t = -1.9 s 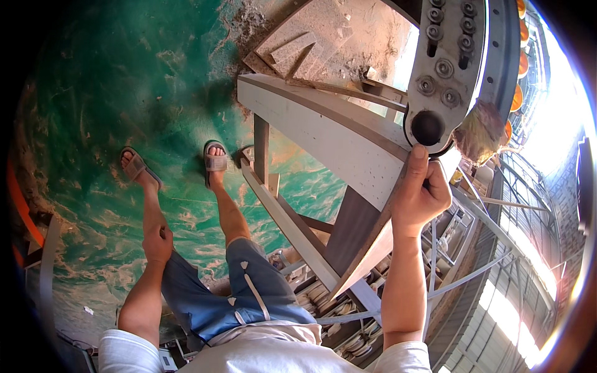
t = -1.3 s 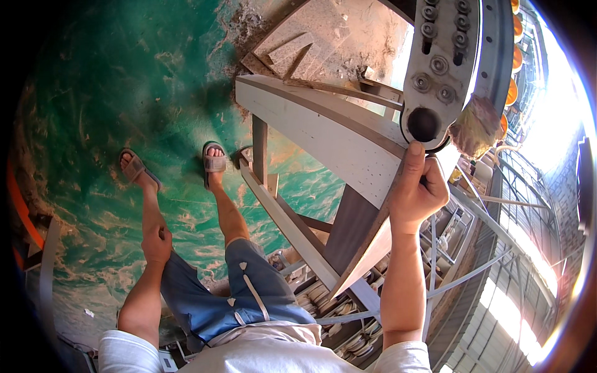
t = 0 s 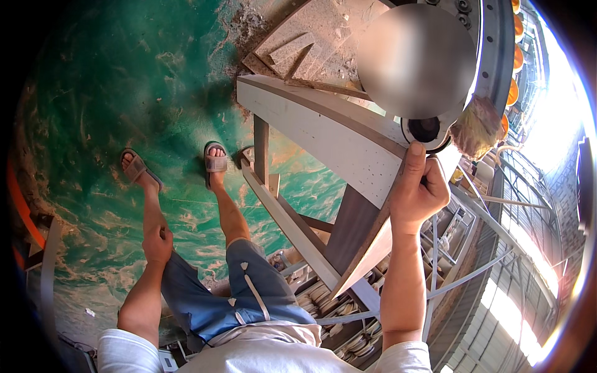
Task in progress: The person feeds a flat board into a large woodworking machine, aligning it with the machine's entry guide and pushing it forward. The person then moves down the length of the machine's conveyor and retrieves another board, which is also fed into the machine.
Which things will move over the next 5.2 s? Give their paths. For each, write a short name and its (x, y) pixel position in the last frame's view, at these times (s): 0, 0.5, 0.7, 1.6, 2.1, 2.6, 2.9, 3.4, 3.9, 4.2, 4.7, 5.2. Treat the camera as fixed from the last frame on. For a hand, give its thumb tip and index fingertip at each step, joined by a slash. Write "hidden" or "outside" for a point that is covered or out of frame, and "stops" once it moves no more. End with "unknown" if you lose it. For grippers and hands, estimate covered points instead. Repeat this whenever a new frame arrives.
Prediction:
left hand: (167, 229)/(164, 230) (166, 229)/(163, 229) (164, 230)/(161, 229) (173, 287)/(166, 279) (156, 282)/(155, 277) (150, 279)/(151, 275) (143, 286)/(145, 282) (136, 283)/(134, 276) unknown
right hand: (416, 144)/(412, 180) (413, 144)/(411, 179) (411, 142)/(409, 177) (392, 174)/(377, 174) (354, 237)/(353, 230) (354, 232)/(352, 228) (353, 232)/(351, 227) (347, 207)/(337, 207) (220, 105)/(231, 84) (188, 6)/outside unknown

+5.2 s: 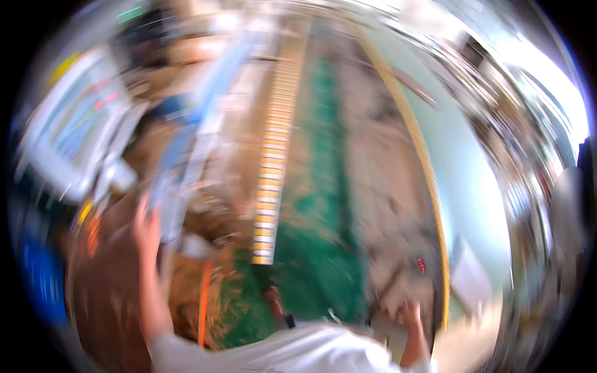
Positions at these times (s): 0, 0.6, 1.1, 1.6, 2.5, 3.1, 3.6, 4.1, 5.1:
brown wood-grain board with white label: (471, 275) (465, 312) (494, 294) (341, 271) (178, 215) (188, 175) (200, 163) (209, 142) (233, 77)
brown wood-grain board with white label: (412, 86) (412, 86) (412, 86) (412, 86) (412, 86) (412, 86) (412, 86) (412, 86) (463, 288)
left hand: (162, 206)/(154, 198) (316, 310)/(314, 317) (432, 279)/(427, 279) (253, 317)/(262, 326) (177, 301)/(180, 300) (177, 269)/(183, 270) (181, 226)/(186, 229) (173, 193)/(179, 192) (372, 265)/(367, 266)
right hand: (402, 300)/(400, 302) (461, 334)/(455, 332) (483, 322)/(481, 315) (410, 249)/(399, 247) (221, 181)/(229, 162) (228, 154)/(235, 139) (274, 149)/(272, 149) (445, 280)/(441, 280) (475, 315)/(472, 313)

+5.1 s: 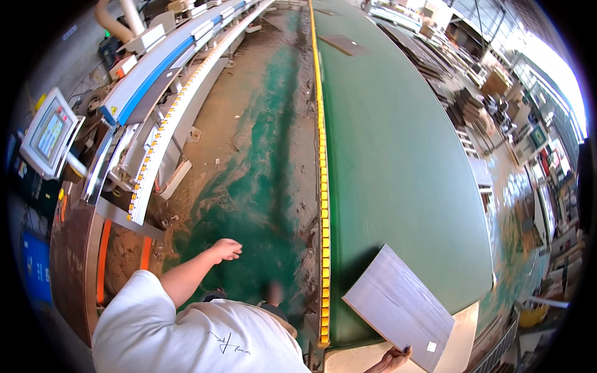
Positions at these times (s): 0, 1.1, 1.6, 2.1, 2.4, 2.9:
brown wood-grain board with white label: (401, 306) (110, 217) (110, 194) (115, 188) (118, 185) (119, 178)
left hand: (242, 245)/(242, 246) (100, 272)/(109, 274) (100, 248)/(106, 252) (103, 249)/(109, 252) (104, 249)/(109, 253) (102, 238)/(108, 245)
right hand: (411, 349)/(409, 344) (134, 185)/(135, 189) (132, 164)/(142, 152) (136, 162)/(146, 148) (135, 158)/(146, 145) (138, 151)/(149, 140)

